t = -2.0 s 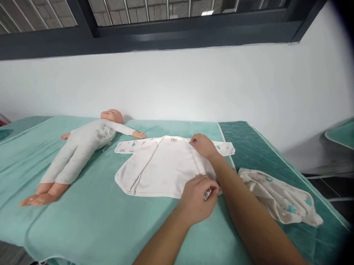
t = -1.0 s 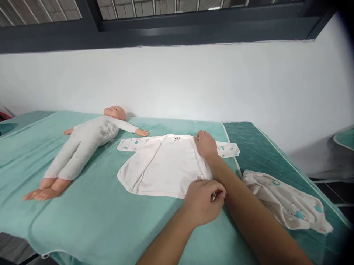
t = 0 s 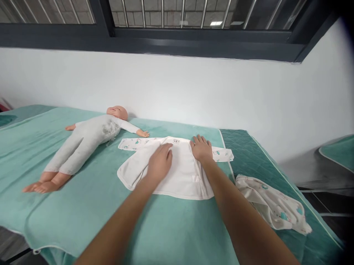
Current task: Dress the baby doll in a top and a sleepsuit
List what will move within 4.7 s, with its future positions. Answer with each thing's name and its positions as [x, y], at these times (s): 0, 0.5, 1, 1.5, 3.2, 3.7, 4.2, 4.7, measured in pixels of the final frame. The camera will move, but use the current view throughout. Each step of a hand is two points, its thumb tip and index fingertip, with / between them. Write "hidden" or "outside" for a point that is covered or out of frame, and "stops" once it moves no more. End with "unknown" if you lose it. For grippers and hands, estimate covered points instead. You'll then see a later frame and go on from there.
baby doll with white cloth body: [92, 134] [92, 134] [92, 134] [92, 134] [90, 137] [142, 139] [175, 157] [175, 161]
left hand: [171, 152]/[173, 146] [167, 147]/[168, 140] [167, 148]/[168, 142] [167, 148]/[168, 142] [76, 137]/[87, 144] [128, 138]/[140, 141] [165, 159]/[169, 156] [153, 163]/[156, 160]

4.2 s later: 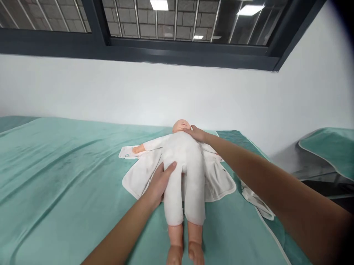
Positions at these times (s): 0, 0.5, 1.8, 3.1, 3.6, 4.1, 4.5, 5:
baby doll with white cloth body: [184, 160] [184, 165] [198, 166] [197, 163] [197, 163] [192, 164] [186, 165] [187, 165]
white printed baby top: [213, 177] [213, 177] [163, 178] [165, 176] [163, 177] [211, 181] [210, 183] [175, 158]
left hand: [176, 163]/[177, 160] [163, 168]/[164, 165] [140, 150]/[141, 151] [147, 152]/[146, 157] [153, 152]/[151, 156] [171, 134]/[169, 140] [182, 143]/[182, 145] [181, 187]/[180, 174]
right hand: [183, 128]/[189, 129] [164, 125]/[165, 124] [157, 152]/[164, 148] [215, 141]/[211, 150] [213, 140]/[207, 147] unknown

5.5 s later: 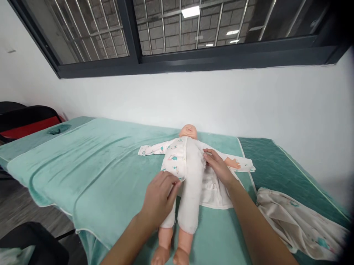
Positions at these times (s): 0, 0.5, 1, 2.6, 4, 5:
baby doll with white cloth body: [187, 163] [187, 163] [187, 163] [186, 173] [183, 180] [183, 180]
white printed baby top: [177, 158] [178, 168] [214, 180] [216, 168] [186, 163] [186, 163]
left hand: [178, 184]/[180, 185] [196, 141]/[193, 142] [199, 142]/[201, 137] [209, 154]/[213, 149] [155, 193]/[156, 183] [141, 152]/[145, 146]
right hand: [204, 153]/[203, 151] [204, 153]/[202, 152] [223, 152]/[222, 158] [233, 142]/[219, 140] [201, 199]/[201, 179] [211, 196]/[210, 183]

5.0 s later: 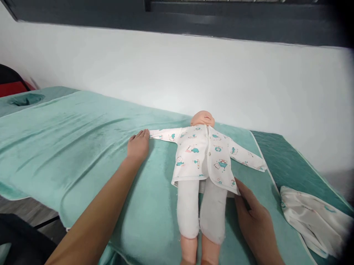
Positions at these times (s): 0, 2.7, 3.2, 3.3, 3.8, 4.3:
right hand: [237, 195]/[233, 179] [236, 196]/[237, 186] [245, 212]/[246, 198] [254, 231]/[253, 213] [301, 248]/[301, 219] [226, 154]/[221, 159]

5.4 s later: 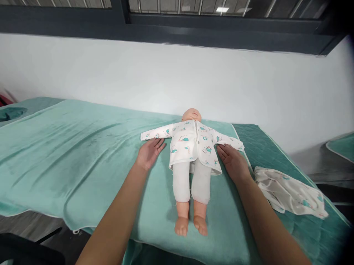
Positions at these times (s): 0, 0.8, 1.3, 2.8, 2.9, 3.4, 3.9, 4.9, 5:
white printed baby top: [194, 144] [195, 143] [195, 143] [204, 144] [205, 144] [205, 139] [220, 153] [222, 157] [222, 157]
white printed sleepsuit: [290, 193] [290, 193] [290, 193] [290, 193] [290, 193] [290, 193] [290, 193] [280, 189] [281, 190]
left hand: [157, 139]/[157, 137] [174, 169]/[175, 155] [171, 167]/[173, 161] [173, 150]/[176, 152] [166, 150]/[168, 149] [161, 151]/[157, 152] [152, 154]/[148, 154] [161, 167]/[158, 165] [161, 170]/[160, 167]
right hand: [226, 146]/[225, 145] [218, 171]/[220, 164] [218, 172]/[220, 165] [219, 171]/[218, 167] [217, 172]/[217, 167] [212, 157]/[211, 156] [239, 168]/[238, 172] [288, 197]/[297, 188] [293, 195]/[298, 189]

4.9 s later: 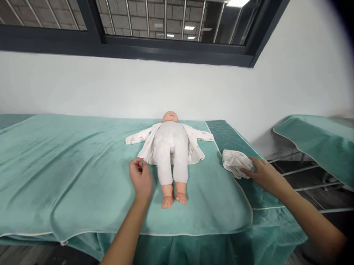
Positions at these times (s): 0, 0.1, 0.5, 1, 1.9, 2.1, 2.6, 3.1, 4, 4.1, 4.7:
white printed sleepsuit: [238, 163] [238, 164] [216, 163] [186, 184] hidden hidden hidden hidden [191, 247] [202, 220] [187, 210]
left hand: [145, 162]/[143, 160] [146, 164]/[144, 162] [192, 174]/[189, 158] [182, 155]/[182, 152] unknown
right hand: [242, 167]/[248, 160] [244, 165]/[247, 160] [227, 145]/[222, 151] [182, 177]/[177, 145] [240, 60]/[209, 7] [237, 79]/[207, 54] [194, 167]/[184, 157] [214, 118]/[217, 133] [189, 148]/[178, 152] [199, 132]/[183, 136] [193, 138]/[183, 141]

